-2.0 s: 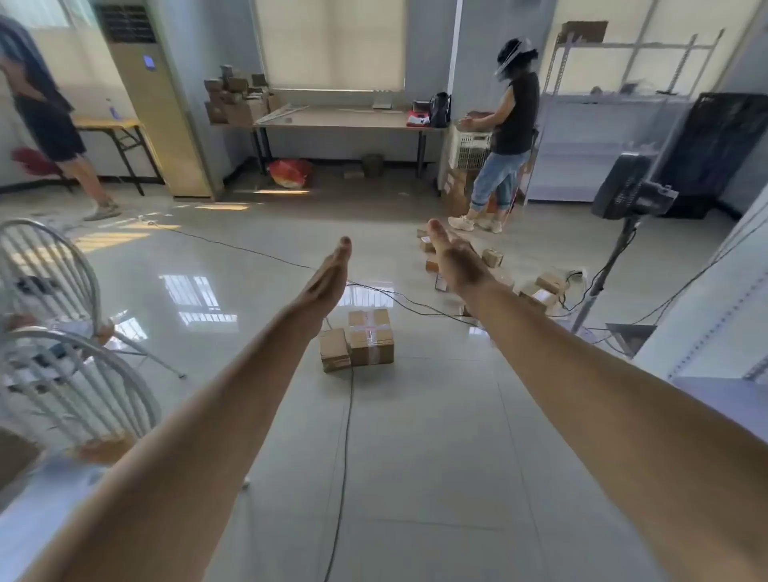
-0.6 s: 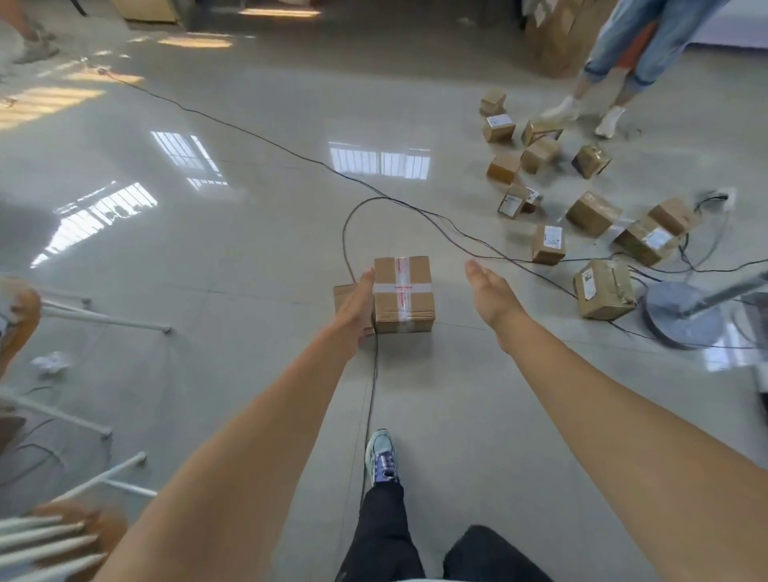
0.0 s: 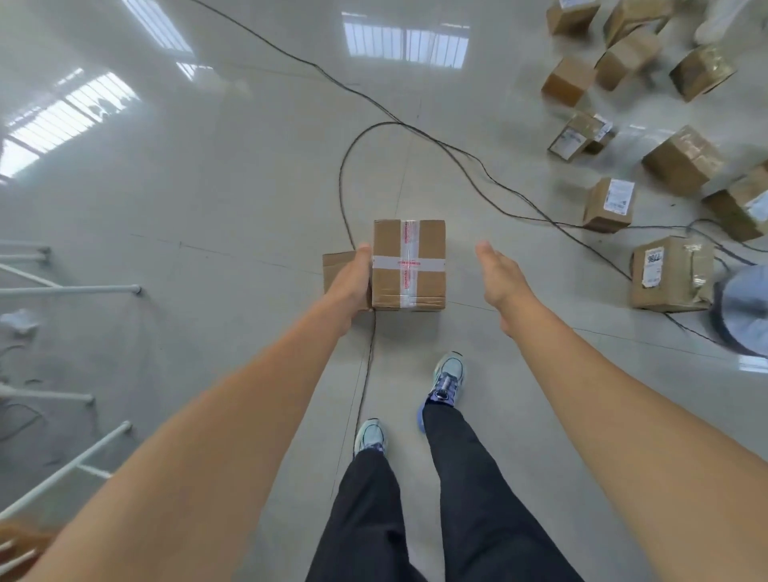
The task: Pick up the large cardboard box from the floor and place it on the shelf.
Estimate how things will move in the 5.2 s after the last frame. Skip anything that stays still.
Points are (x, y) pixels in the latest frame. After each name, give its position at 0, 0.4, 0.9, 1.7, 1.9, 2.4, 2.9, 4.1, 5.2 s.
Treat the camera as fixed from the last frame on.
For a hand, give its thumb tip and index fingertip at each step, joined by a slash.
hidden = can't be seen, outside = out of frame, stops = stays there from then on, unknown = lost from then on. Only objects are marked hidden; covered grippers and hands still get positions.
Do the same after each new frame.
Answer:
large taped cardboard box: (409, 264) (409, 264) (409, 264) (418, 246) (424, 220) (453, 119) outside outside hidden
left hand: (369, 245)/(380, 264) (375, 238)/(378, 256) (376, 241)/(375, 257) (366, 222)/(378, 237) (356, 191)/(376, 212) (313, 67)/(369, 109) outside unknown
right hand: (484, 241)/(477, 248) (463, 244)/(457, 256) (448, 250)/(444, 262) (467, 213)/(455, 236) (493, 183)/(472, 200) (646, 29)/(570, 68) outside unknown

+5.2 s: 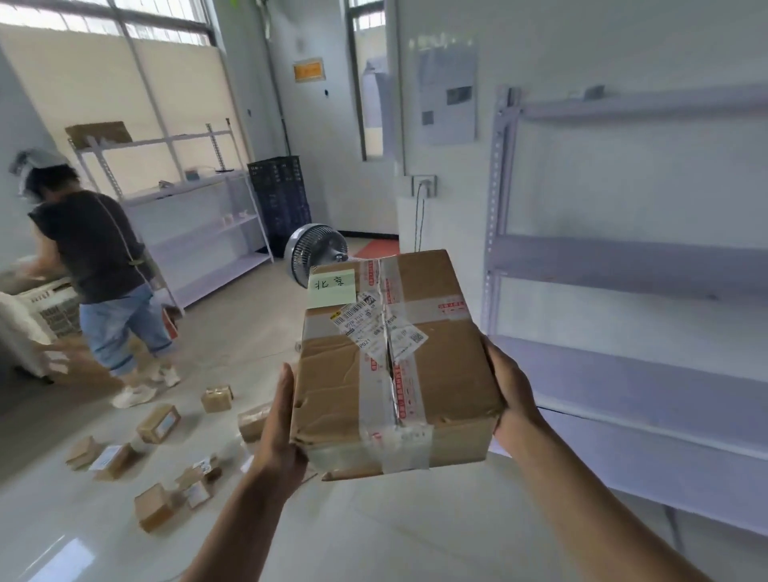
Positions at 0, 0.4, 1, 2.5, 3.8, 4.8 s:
large taped cardboard box: (394, 364) (520, 350) (671, 341) outside outside outside
left hand: (290, 371)/(343, 368) (424, 332)/(467, 340) (570, 297)/(609, 320) outside outside outside
right hand: (476, 327)/(451, 343) (634, 334)/(597, 340) outside outside outside outside

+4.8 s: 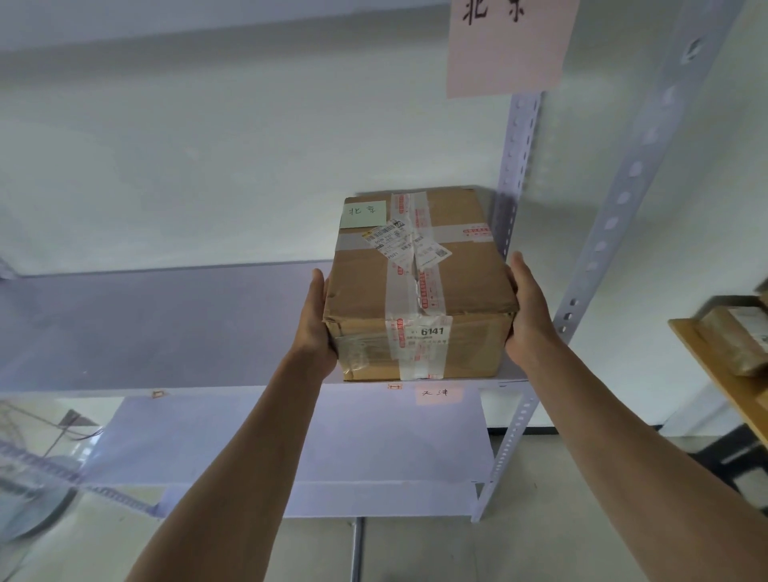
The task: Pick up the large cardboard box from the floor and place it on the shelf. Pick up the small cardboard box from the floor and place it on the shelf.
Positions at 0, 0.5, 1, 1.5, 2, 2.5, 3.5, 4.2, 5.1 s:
left hand: (319, 275)/(362, 281) (316, 266)/(363, 275) (214, 229)/(250, 227) outside unknown
right hand: (514, 254)/(475, 261) (516, 222)/(481, 227) (447, 160)/(431, 174) (117, 290)/(128, 278) outside unknown

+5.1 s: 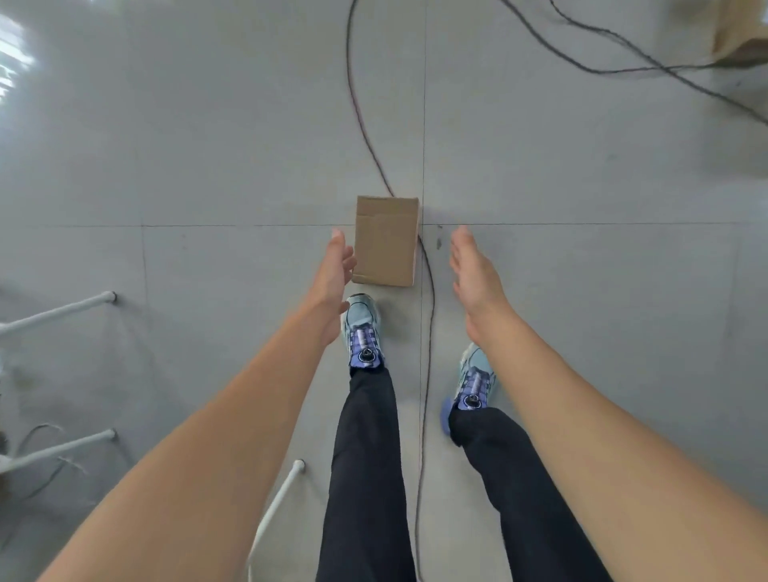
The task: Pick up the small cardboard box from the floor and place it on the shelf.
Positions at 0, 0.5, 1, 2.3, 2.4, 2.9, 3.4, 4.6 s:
left hand: (341, 234)/(355, 249) (347, 219)/(351, 230) (337, 203)/(359, 216) unknown
right hand: (461, 227)/(452, 237) (428, 221)/(421, 232) (440, 215)/(408, 227) unknown

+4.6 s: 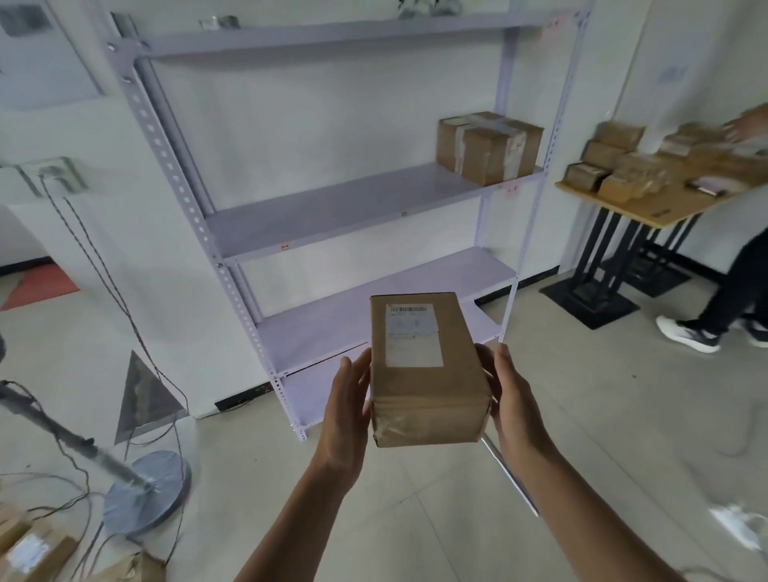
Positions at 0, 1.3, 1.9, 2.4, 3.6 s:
small cardboard box: (426, 368) (546, 255) (528, 232) (529, 227) (488, 249)
left hand: (349, 360)/(385, 347) (507, 246)/(521, 247) (500, 225)/(513, 228) (509, 220)/(515, 226) (473, 247)/(472, 259)
right hand: (500, 349)/(462, 347) (587, 241)/(564, 245) (559, 219)/(540, 226) (550, 213)/(537, 225) (506, 238)/(494, 250)

